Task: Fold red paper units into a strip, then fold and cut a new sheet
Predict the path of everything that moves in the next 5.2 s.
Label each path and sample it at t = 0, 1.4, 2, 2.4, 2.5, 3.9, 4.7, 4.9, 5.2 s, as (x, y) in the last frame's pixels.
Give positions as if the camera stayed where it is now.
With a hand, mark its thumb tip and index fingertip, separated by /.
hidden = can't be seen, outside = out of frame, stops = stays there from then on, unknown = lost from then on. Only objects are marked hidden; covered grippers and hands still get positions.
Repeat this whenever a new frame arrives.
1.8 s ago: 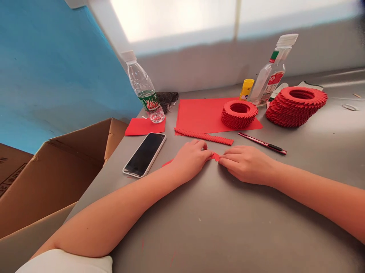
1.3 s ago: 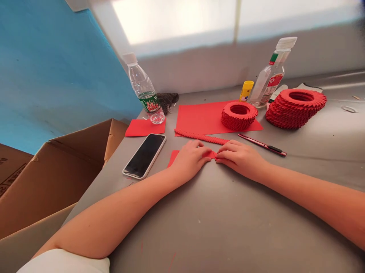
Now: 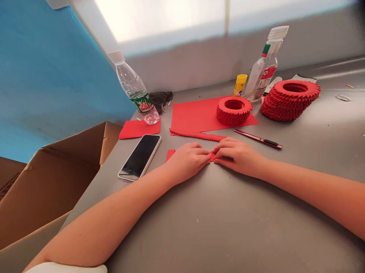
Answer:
red folded paper unit: (212, 156) (212, 155) (211, 156) (211, 155) (210, 156) (207, 147) (207, 151) stops
left hand: (212, 160)/(211, 161) (212, 159)/(213, 159) (212, 159)/(214, 160) (210, 160)/(209, 160) (207, 161)/(206, 162) (213, 152)/(206, 130) (217, 156)/(211, 134) (217, 156)/(213, 135) (214, 154)/(209, 133)
right hand: (217, 160)/(217, 162) (218, 158)/(212, 160) (217, 158)/(212, 161) (218, 161)/(213, 162) (217, 161)/(213, 162) (222, 139)/(217, 144) (218, 147)/(216, 152) (219, 149)/(216, 153) (220, 154)/(212, 156)

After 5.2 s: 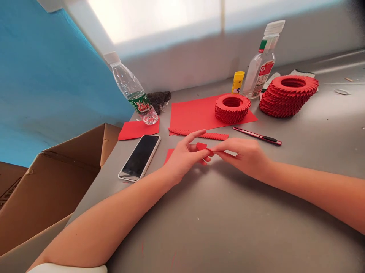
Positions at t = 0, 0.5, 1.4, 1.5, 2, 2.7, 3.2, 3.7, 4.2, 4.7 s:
red folded paper unit: (204, 149) (204, 148) (213, 160) (213, 159) (210, 153) (212, 152) (212, 155) (210, 149) stops
left hand: (212, 152)/(207, 131) (213, 151)/(211, 137) (219, 161)/(219, 138) (220, 161)/(219, 137) (210, 146)/(208, 125) (210, 148)/(211, 147) (210, 151)/(211, 148) (210, 147)/(211, 140) (210, 152)/(213, 152) (210, 152)/(212, 152)

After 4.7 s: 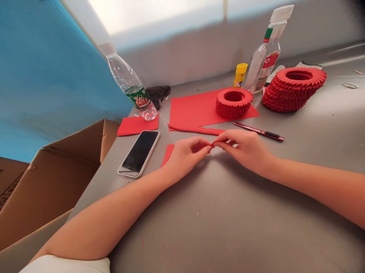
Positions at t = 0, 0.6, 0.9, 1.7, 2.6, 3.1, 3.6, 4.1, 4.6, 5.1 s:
red folded paper unit: (213, 145) (209, 149) (210, 143) (210, 149) (159, 152) stops
small red paper piece: (168, 154) (168, 154) (168, 154) (168, 154) (168, 155) (190, 151) (203, 156) (210, 152) (209, 145) (209, 150)
creased red paper rectangle: hidden hidden hidden hidden hidden hidden (198, 168) (211, 168) (192, 161) (182, 180)
left hand: (210, 148)/(212, 148) (212, 146)/(210, 143) (213, 147)/(212, 134) (209, 151)/(215, 127) (174, 163)/(174, 146) (188, 146)/(201, 134) (203, 152)/(210, 145) (216, 160)/(205, 162) (205, 147)/(194, 148) (211, 147)/(210, 156)
right hand: (219, 144)/(215, 147) (218, 148)/(210, 151) (218, 146)/(210, 144) (217, 148)/(214, 151) (216, 147)/(205, 137) (213, 148)/(206, 137) (211, 156)/(204, 146) (213, 152)/(216, 147) (216, 141)/(216, 141) (213, 146)/(213, 148)

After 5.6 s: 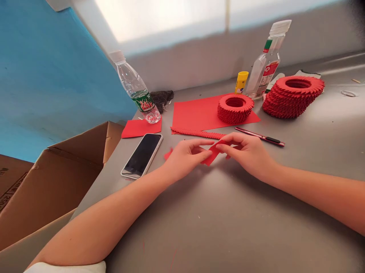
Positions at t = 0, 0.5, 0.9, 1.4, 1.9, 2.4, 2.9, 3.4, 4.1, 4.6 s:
small red paper piece: (212, 153) (214, 149) (212, 152) (213, 154) (212, 153) (211, 151) (211, 151) (209, 153) (203, 159) (203, 159)
creased red paper rectangle: (171, 206) (154, 238) stops
left hand: (213, 152)/(217, 145) (214, 153)/(219, 148) (213, 153)/(216, 153) (214, 158)/(215, 143) (212, 154)/(215, 142) (212, 156)/(214, 141) (213, 148)/(214, 138) (209, 152)/(216, 147) (205, 152)/(212, 143) (209, 152)/(213, 140)
right hand: (219, 147)/(217, 148) (220, 150)/(212, 151) (215, 150)/(211, 151) (214, 148)/(213, 152) (216, 147)/(213, 152) (215, 147)/(212, 151) (215, 150)/(215, 152) (216, 147)/(217, 149) (217, 159)/(212, 160) (215, 160)/(210, 160)

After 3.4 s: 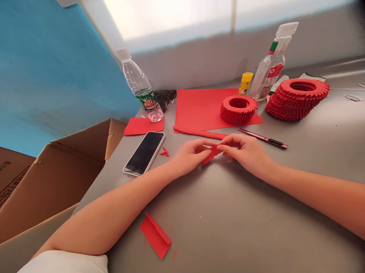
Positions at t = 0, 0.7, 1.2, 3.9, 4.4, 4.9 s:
small red paper piece: (212, 153) (206, 158) (206, 158) (219, 150) (218, 153) (218, 157)
left hand: (212, 152)/(218, 147) (208, 152)/(215, 143) (212, 152)/(216, 140) (220, 143)/(218, 135) (220, 144)/(220, 138) (221, 152)/(215, 149)
right hand: (219, 147)/(219, 149) (219, 160)/(214, 160) (217, 160)/(213, 160) (220, 139)/(219, 134) (220, 151)/(219, 146) (225, 153)/(226, 156)

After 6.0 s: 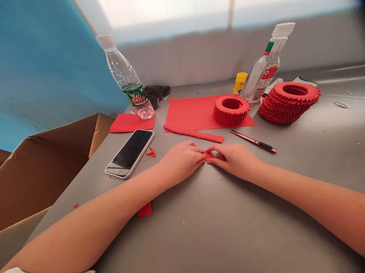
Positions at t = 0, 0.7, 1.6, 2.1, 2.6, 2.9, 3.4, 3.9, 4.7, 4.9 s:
small red paper piece: (209, 156) (208, 156) (206, 156) (205, 156) (205, 156) (205, 147) (203, 144) stops
left hand: (206, 159)/(203, 163) (205, 159)/(203, 161) (202, 159)/(199, 159) (202, 159)/(199, 159) (208, 170)/(217, 139) (206, 154)/(207, 127) (209, 149)/(203, 126) (208, 155)/(209, 131) (206, 146)/(203, 131) (207, 147)/(206, 134)
right hand: (210, 159)/(209, 155) (209, 159)/(210, 159) (208, 156)/(207, 157) (208, 156)/(208, 156) (211, 154)/(208, 158) (208, 150)/(207, 152) (217, 140)/(213, 145) (213, 145)/(212, 150) (213, 156)/(207, 160) (214, 152)/(206, 152)

